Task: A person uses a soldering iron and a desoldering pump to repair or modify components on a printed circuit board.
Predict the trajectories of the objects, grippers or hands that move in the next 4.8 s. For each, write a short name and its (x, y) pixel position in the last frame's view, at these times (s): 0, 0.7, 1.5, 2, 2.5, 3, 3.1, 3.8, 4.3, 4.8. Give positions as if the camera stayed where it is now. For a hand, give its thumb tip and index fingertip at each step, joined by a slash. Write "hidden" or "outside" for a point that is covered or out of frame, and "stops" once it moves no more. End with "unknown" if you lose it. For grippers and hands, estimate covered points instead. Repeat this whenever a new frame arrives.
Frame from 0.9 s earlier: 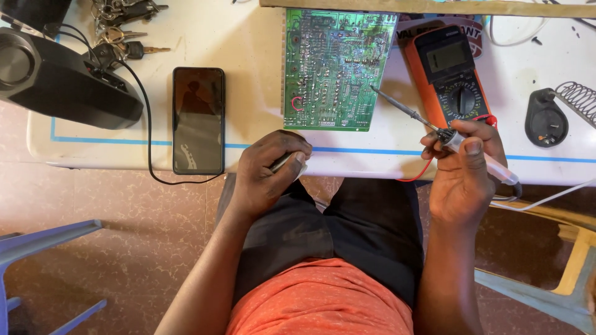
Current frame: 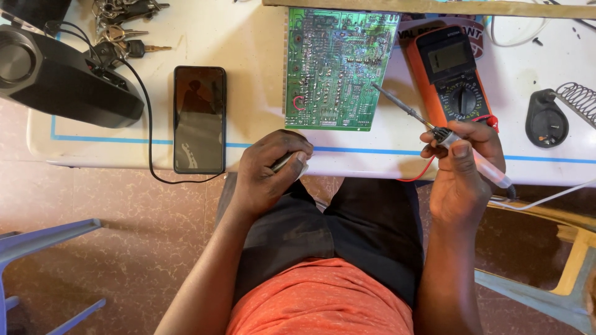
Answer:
right hand: (460, 144)/(455, 130) (462, 146)/(461, 130) (443, 155)/(454, 138) (453, 155)/(457, 136) (455, 153)/(459, 133) (453, 154)/(458, 133) (453, 152)/(459, 132) (457, 151)/(459, 133) (467, 153)/(465, 133) (461, 147)/(460, 131)

